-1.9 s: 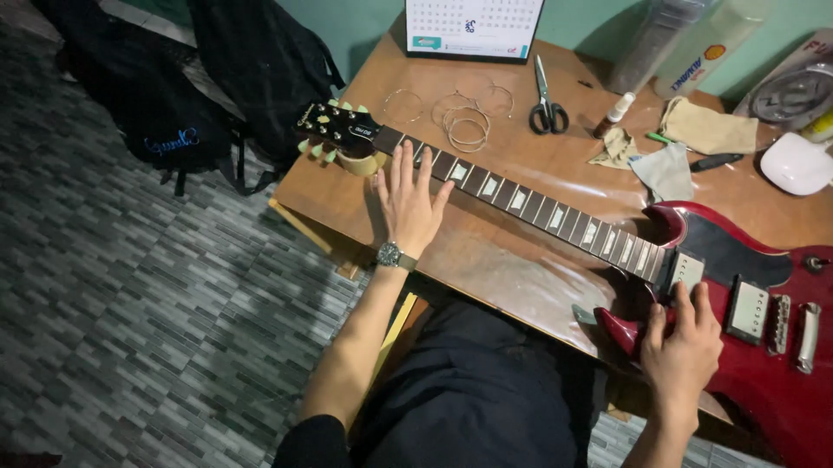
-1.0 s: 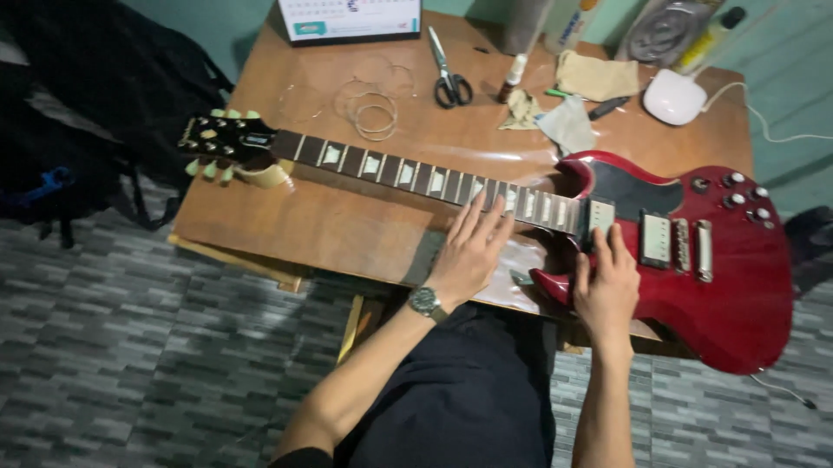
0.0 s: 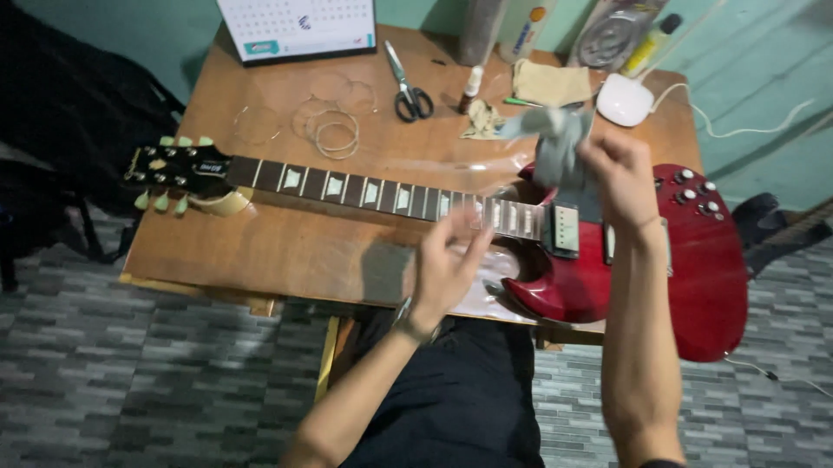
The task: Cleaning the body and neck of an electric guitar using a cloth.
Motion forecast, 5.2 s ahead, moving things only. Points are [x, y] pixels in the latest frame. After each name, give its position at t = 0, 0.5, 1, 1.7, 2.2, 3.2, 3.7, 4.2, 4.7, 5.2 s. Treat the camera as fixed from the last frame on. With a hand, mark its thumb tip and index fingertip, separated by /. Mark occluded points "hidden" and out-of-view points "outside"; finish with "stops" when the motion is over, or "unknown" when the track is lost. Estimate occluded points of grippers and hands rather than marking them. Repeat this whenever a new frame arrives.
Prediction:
light blue-grey cloth: [557, 143] [525, 268] [517, 322] [567, 250] [450, 220] [471, 209] [523, 213] [424, 209] [343, 195] [328, 182]
left hand: [490, 232]/[476, 219] [511, 259]/[516, 253] [480, 303]/[492, 293] [373, 228]/[352, 213] [270, 212]/[307, 201] [277, 205]/[305, 199] [280, 209]/[305, 206] [231, 210]/[265, 190] [194, 219]/[255, 187] [217, 212]/[260, 191]
right hand: [575, 148]/[576, 155] [563, 249]/[553, 259] [572, 308]/[565, 296] [537, 242]/[555, 213] [378, 201]/[397, 175] [446, 216]/[482, 179] [486, 215]/[528, 192] [343, 240]/[365, 182] [254, 224]/[254, 165] [303, 225]/[275, 187]

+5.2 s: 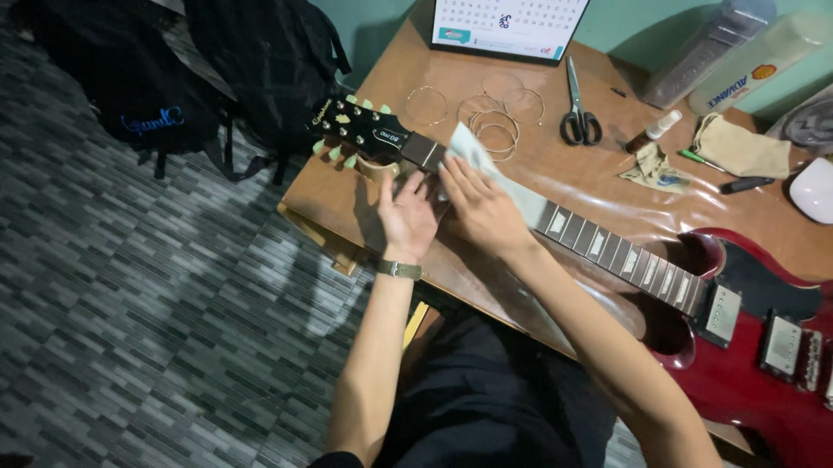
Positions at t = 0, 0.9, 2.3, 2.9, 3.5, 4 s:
light blue-grey cloth: [492, 179] [396, 114] [357, 95] [381, 105] [418, 133] [370, 139]
left hand: [386, 176]/[426, 168] [424, 162]/[405, 125] [326, 98]/[350, 94] [347, 97]/[366, 103] [400, 140]/[412, 130] [342, 143]/[353, 130]
right hand: [450, 212]/[443, 169] [694, 284]/[691, 272] [744, 368]/[741, 353] [741, 364]/[739, 354] stops

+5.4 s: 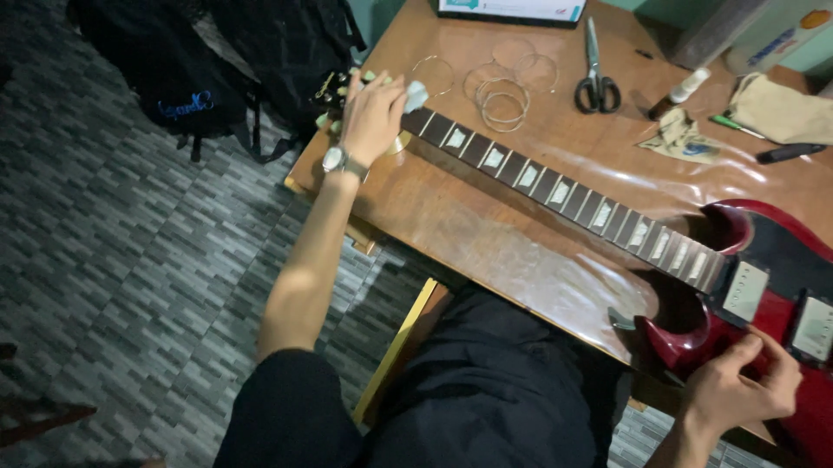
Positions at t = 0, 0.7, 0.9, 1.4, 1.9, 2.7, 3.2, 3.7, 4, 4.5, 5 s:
light blue-grey cloth: [411, 96] [481, 148] [538, 177] [674, 233] [722, 307] [730, 245] [731, 289] outside [742, 321] [732, 247] [742, 233]
left hand: [406, 92]/[411, 93] [493, 182]/[476, 138] [564, 220]/[547, 170] [689, 280]/[698, 240] [700, 290]/[721, 262] [656, 335]/[671, 327] [669, 341]/[677, 330] [680, 333]/[691, 312] [722, 320]/[727, 286] [704, 309]/[718, 271] [706, 315]/[724, 272]
right hand: [755, 342]/[757, 332] [750, 339]/[748, 330] [751, 337]/[747, 329] [754, 340]/[753, 330] [746, 304]/[753, 302] [723, 262]/[718, 256] [714, 302]/[707, 303] [832, 264]/outside [733, 313]/[732, 311] [737, 248]/[726, 248] [767, 233]/[750, 228]

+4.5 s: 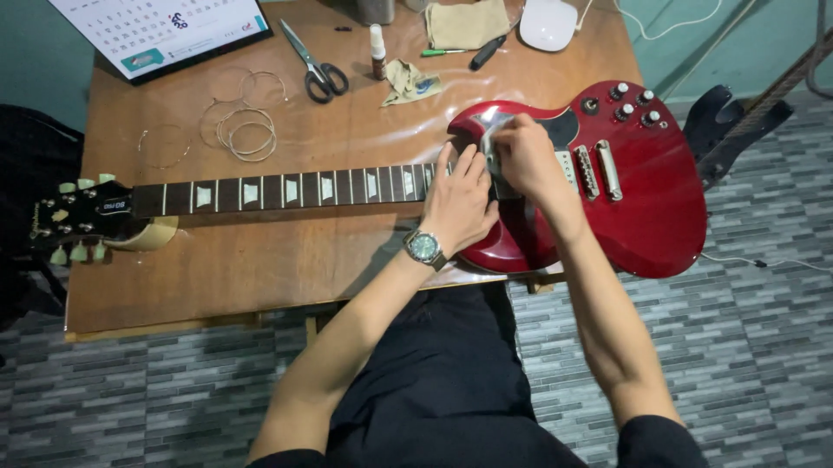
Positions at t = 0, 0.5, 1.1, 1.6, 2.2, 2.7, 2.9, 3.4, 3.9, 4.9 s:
light blue-grey cloth: [493, 143] [490, 130] [540, 122] [552, 120] [525, 167] [518, 131] [535, 158] [534, 138] [560, 185] [598, 138]
right hand: [496, 142]/[490, 146] [503, 120]/[493, 122] [560, 120]/[555, 114] [572, 128]/[560, 121] [535, 177]/[531, 171] [534, 133]/[530, 135] [557, 162]/[548, 160] [544, 145]/[542, 142] [580, 209]/[577, 192] [601, 156]/[605, 143]

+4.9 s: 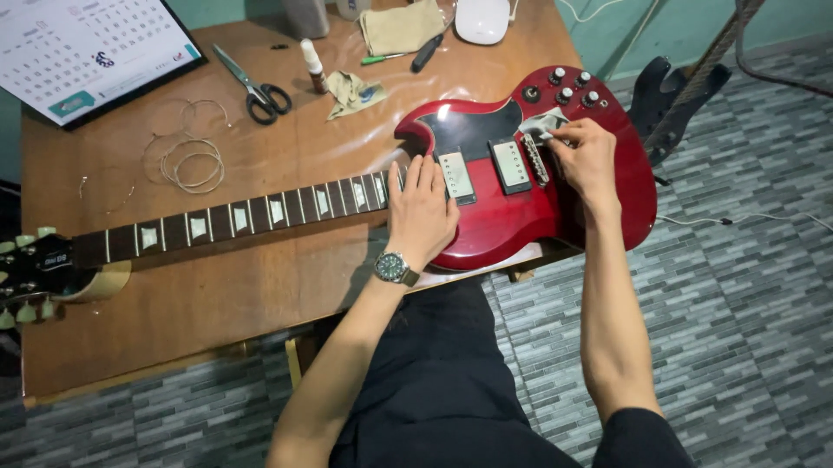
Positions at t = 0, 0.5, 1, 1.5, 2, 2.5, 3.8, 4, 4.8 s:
light blue-grey cloth: [543, 125] [559, 145] [542, 116] [555, 152] [514, 204] [441, 233] [457, 177] [472, 206] [476, 187]
left hand: [452, 202]/[437, 167] [451, 201]/[437, 167] [450, 202]/[438, 168] [450, 202]/[436, 167] [446, 197]/[438, 168] [410, 191]/[409, 159] [387, 206]/[377, 176] stops
right hand: [549, 143]/[550, 129] [555, 164]/[555, 155] [546, 118]/[543, 114] [565, 157]/[564, 146] [513, 221]/[511, 217] [446, 258]/[442, 231] [473, 204]/[473, 170] [493, 228]/[497, 188] [447, 232]/[502, 189]

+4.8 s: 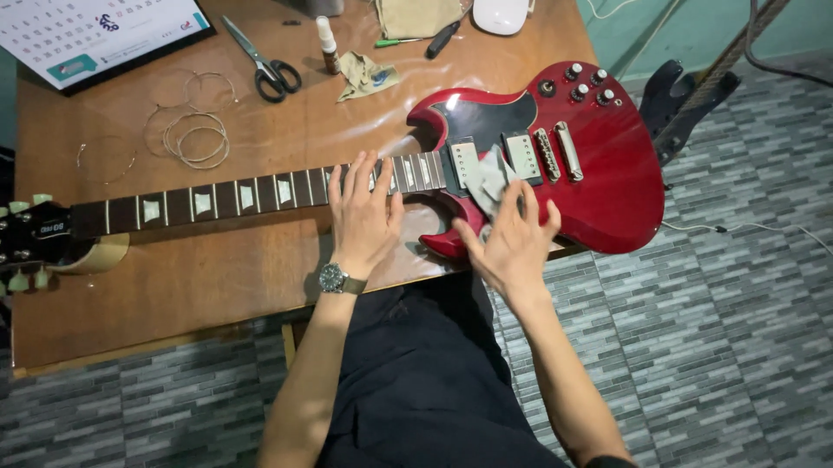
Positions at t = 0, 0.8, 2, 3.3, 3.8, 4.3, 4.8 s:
light blue-grey cloth: [489, 179] [482, 136] [498, 216] [459, 233] [498, 221] [615, 142] [625, 131]
left hand: [398, 193]/[390, 162] [398, 195]/[390, 163] [397, 194]/[389, 164] [399, 211]/[390, 166] stops
right hand: [457, 223]/[514, 183] [449, 177]/[496, 131] [468, 256]/[486, 214] [427, 278]/[429, 232] [474, 250]/[475, 219] [607, 168]/[617, 154] [612, 138]/[619, 116]

